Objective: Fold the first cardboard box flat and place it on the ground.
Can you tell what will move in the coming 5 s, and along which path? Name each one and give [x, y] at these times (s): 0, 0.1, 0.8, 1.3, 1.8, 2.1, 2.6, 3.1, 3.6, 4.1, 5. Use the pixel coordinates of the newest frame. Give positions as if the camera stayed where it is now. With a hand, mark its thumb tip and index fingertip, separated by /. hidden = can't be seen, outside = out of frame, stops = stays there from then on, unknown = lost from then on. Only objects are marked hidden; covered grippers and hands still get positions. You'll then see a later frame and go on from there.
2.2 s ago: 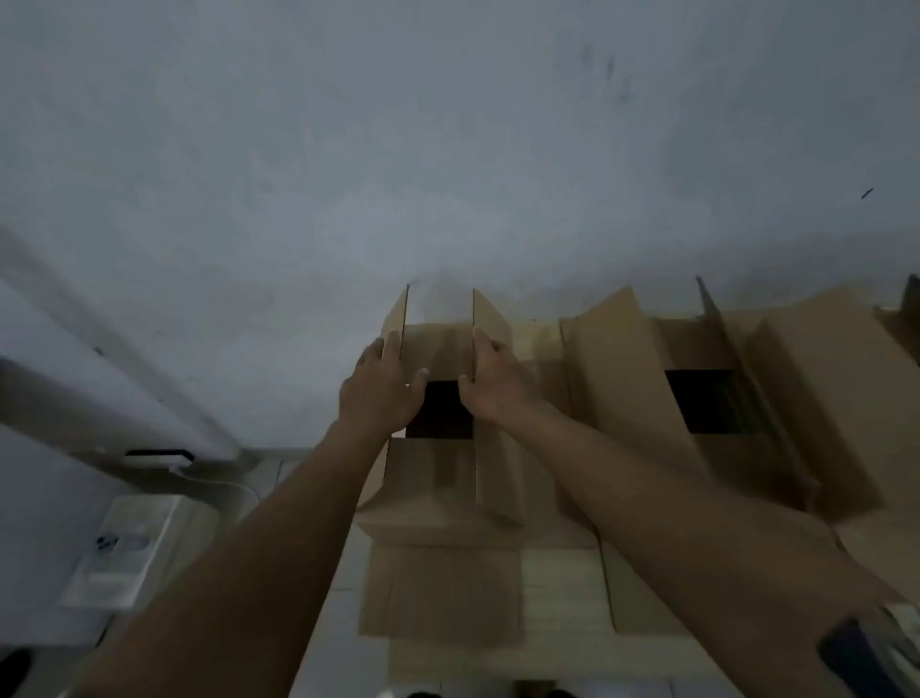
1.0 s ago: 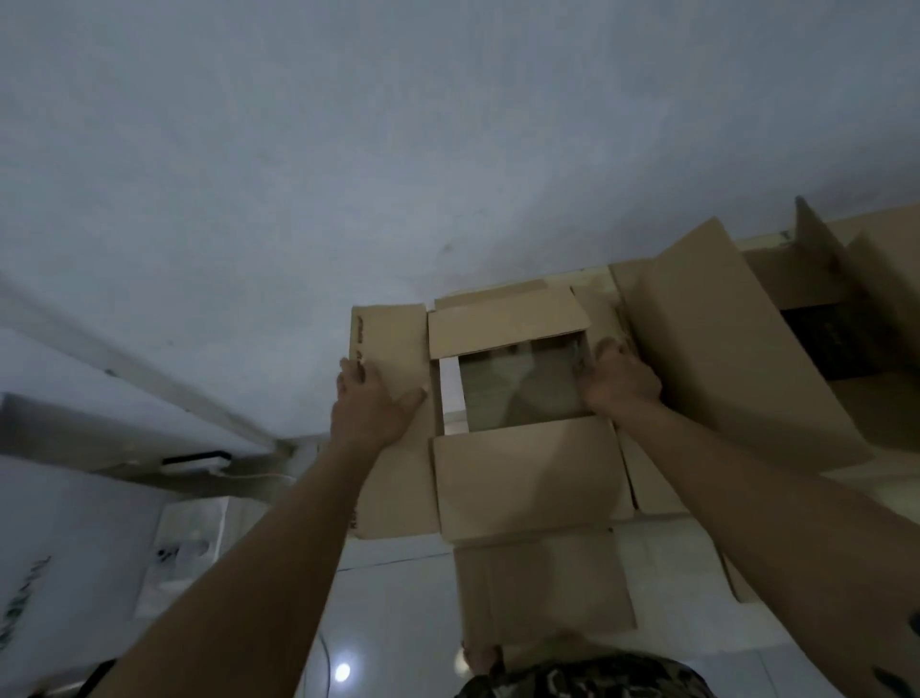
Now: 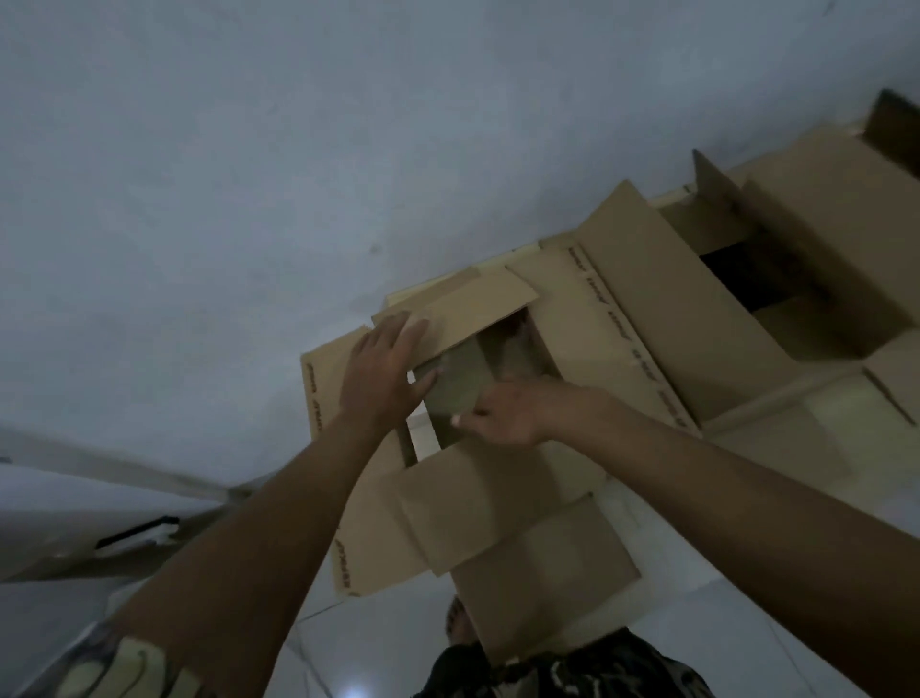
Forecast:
brown cardboard box: [482, 410] [481, 414] [480, 436] [470, 423] [475, 421] [476, 427] [468, 489] [463, 482] [492, 490] [484, 433] [514, 476]
left hand: [437, 372]/[421, 327] [439, 365]/[430, 330] [426, 320]/[414, 260] [426, 319]/[415, 322] [404, 323]/[377, 319] [380, 356]/[340, 345] [425, 396]/[375, 417] [400, 397]/[407, 400] [448, 424]/[470, 410] [333, 364]/[366, 386] [430, 432]/[417, 448]
right hand: [452, 411]/[494, 431] [454, 418]/[492, 438] [480, 544]/[528, 535] [496, 496]/[541, 516] [618, 430]/[644, 416] [615, 393]/[660, 377] [557, 353]/[551, 358] [497, 342]/[481, 350] [479, 392]/[465, 371] [569, 331]/[548, 306] [535, 349]/[597, 345]

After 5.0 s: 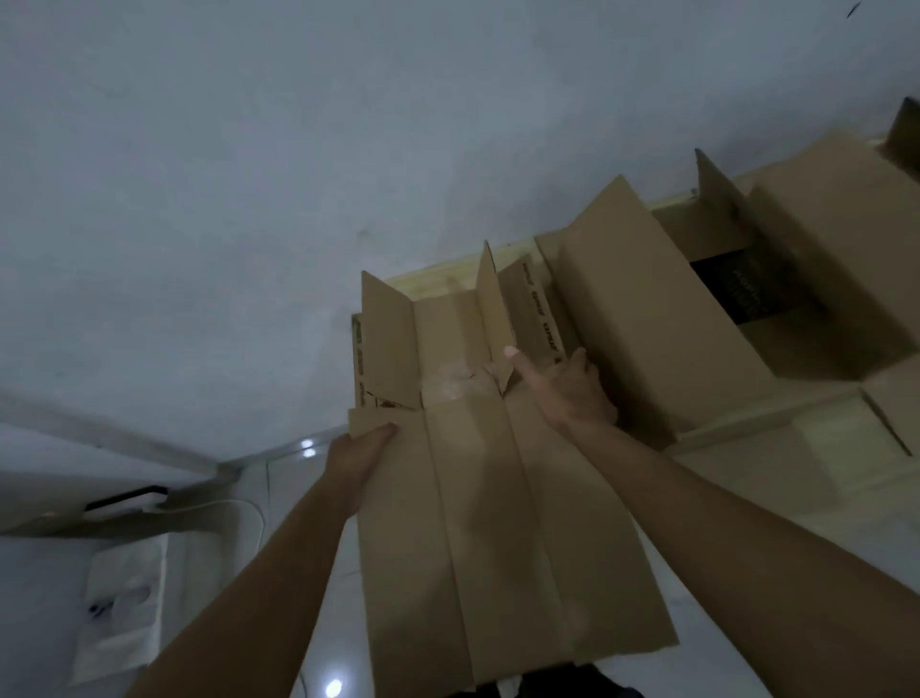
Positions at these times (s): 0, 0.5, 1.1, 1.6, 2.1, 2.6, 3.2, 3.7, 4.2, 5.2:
brown cardboard box: [482, 475] [465, 458] [453, 439] [636, 427] outside outside outside outside outside outside
left hand: [400, 422]/[389, 437] [376, 371]/[358, 403] [369, 343]/[361, 353] [453, 179]/[437, 222] outside outside outside outside outside [893, 337]/[887, 346]
right hand: [512, 347]/[583, 347] [525, 358]/[562, 374] [517, 332]/[529, 343] [800, 186]/[781, 193] outside unknown

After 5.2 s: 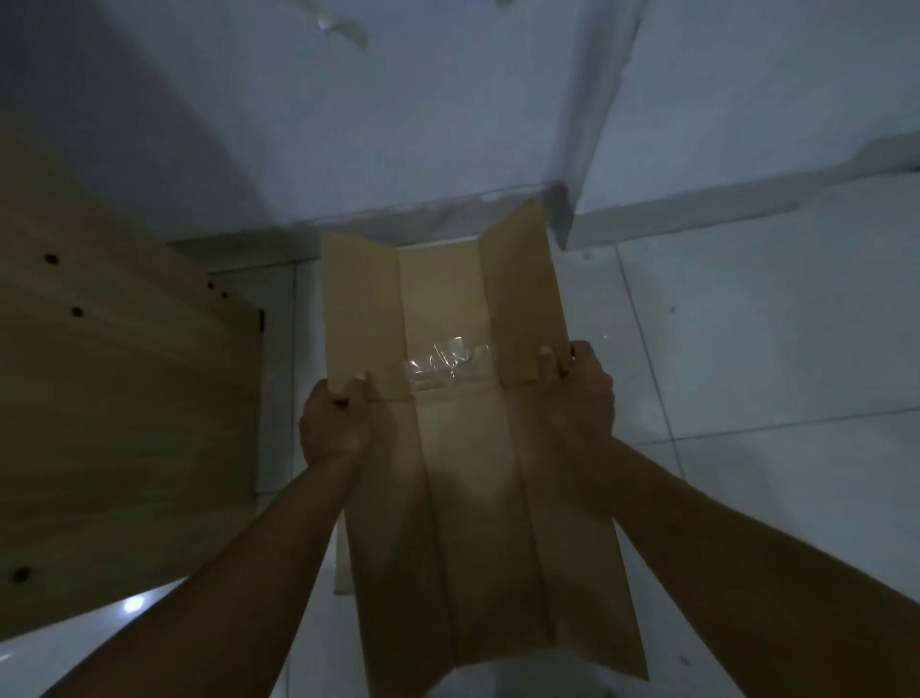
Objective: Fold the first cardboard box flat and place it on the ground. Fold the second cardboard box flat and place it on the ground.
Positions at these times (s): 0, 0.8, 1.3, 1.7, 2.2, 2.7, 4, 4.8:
brown cardboard box: [469, 446] [447, 412] [436, 416] [436, 416] [436, 416] [436, 416] hidden hidden
left hand: [356, 372]/[355, 391] [394, 356]/[371, 328] [359, 317]/[340, 297] unknown
right hand: [549, 344]/[559, 353] [485, 350]/[503, 318] [477, 341]/[496, 281] unknown

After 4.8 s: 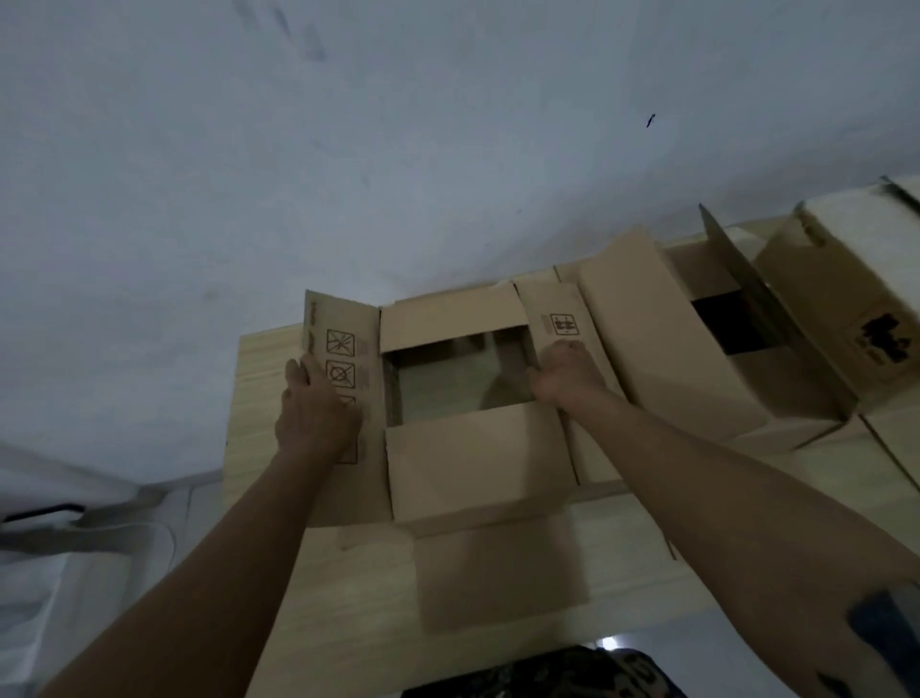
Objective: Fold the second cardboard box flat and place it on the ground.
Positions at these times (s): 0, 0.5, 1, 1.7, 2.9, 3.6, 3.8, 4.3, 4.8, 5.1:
brown cardboard box with printed handling symbols: [463, 396] [471, 407] [474, 401] [468, 415] [477, 423] [476, 422] [444, 414] [397, 379] [398, 342] [386, 329]
left hand: [359, 405]/[303, 355] [392, 394]/[392, 415] [430, 365]/[426, 332] [418, 272]/[428, 230] [468, 328]/[452, 302] [591, 346]/[576, 352] [512, 347]/[528, 347] [297, 293]/[310, 303] [200, 278]/[225, 280] [153, 295]/[186, 288]
right hand: [523, 374]/[554, 362] [534, 368]/[548, 353] [471, 368]/[492, 381] [436, 480]/[484, 477] [605, 420]/[635, 408] [569, 444]/[569, 433] [585, 414]/[565, 408] [508, 357]/[508, 393] [498, 252]/[508, 287] [477, 226]/[490, 283]

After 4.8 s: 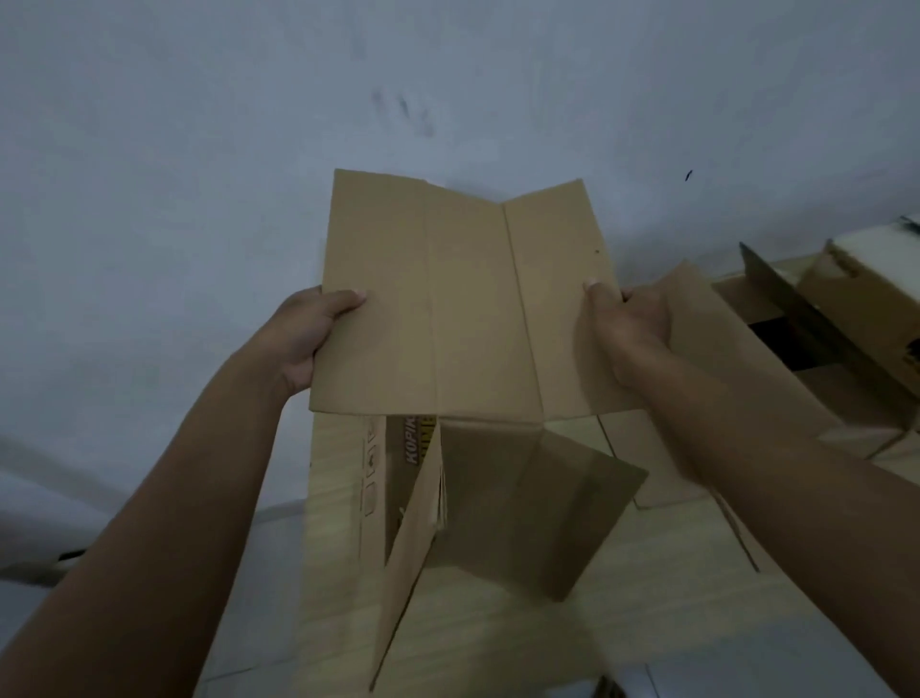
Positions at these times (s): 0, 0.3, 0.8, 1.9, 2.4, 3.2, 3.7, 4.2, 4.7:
brown cardboard box with printed handling symbols: [474, 367] [456, 364] [449, 446] [489, 525] [492, 511] [504, 507] [606, 508] outside outside
left hand: [367, 295]/[378, 298] [334, 307]/[348, 305] [316, 447]/[332, 448] [445, 597]/[415, 556] [417, 455]/[380, 482] [424, 433]/[409, 444] [521, 384]/[504, 391] outside/[876, 335] outside
right hand: [589, 278]/[593, 308] [584, 253]/[592, 299] [585, 357]/[618, 367] [574, 567]/[589, 523] [545, 445]/[587, 455] [551, 413]/[558, 421] [707, 395]/[712, 392] outside outside

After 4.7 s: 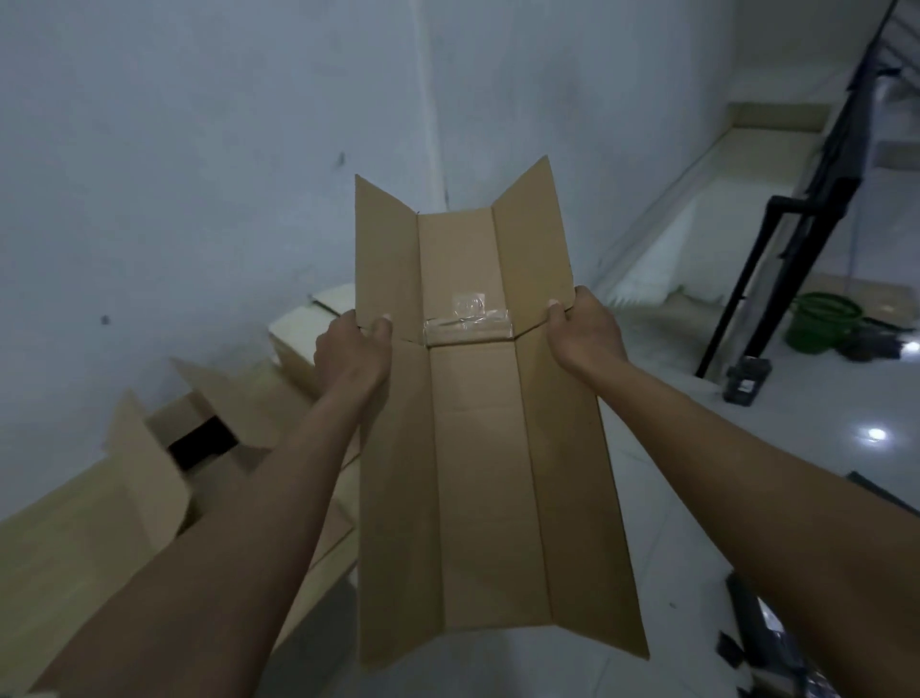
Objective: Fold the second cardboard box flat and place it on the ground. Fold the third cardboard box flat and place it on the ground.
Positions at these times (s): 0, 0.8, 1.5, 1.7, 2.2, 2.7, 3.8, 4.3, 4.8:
brown cardboard box with printed handling symbols: [480, 417] [596, 293] [517, 348] [502, 372] [479, 424] [476, 447] [471, 424] stops
left hand: [384, 311]/[374, 319] [526, 266]/[518, 280] [480, 351]/[476, 364] [468, 375]/[466, 389] [445, 430]/[442, 437] [432, 451]/[433, 463] [455, 381]/[442, 384] [402, 244]/[381, 242] [300, 237]/[265, 224]
right hand: [556, 296]/[558, 303] [611, 240]/[611, 248] [520, 320]/[523, 324] [499, 346]/[500, 349] [472, 396]/[473, 397] [469, 410]/[472, 407] [471, 368]/[465, 365] [420, 238]/[409, 235] [337, 224]/[318, 211]

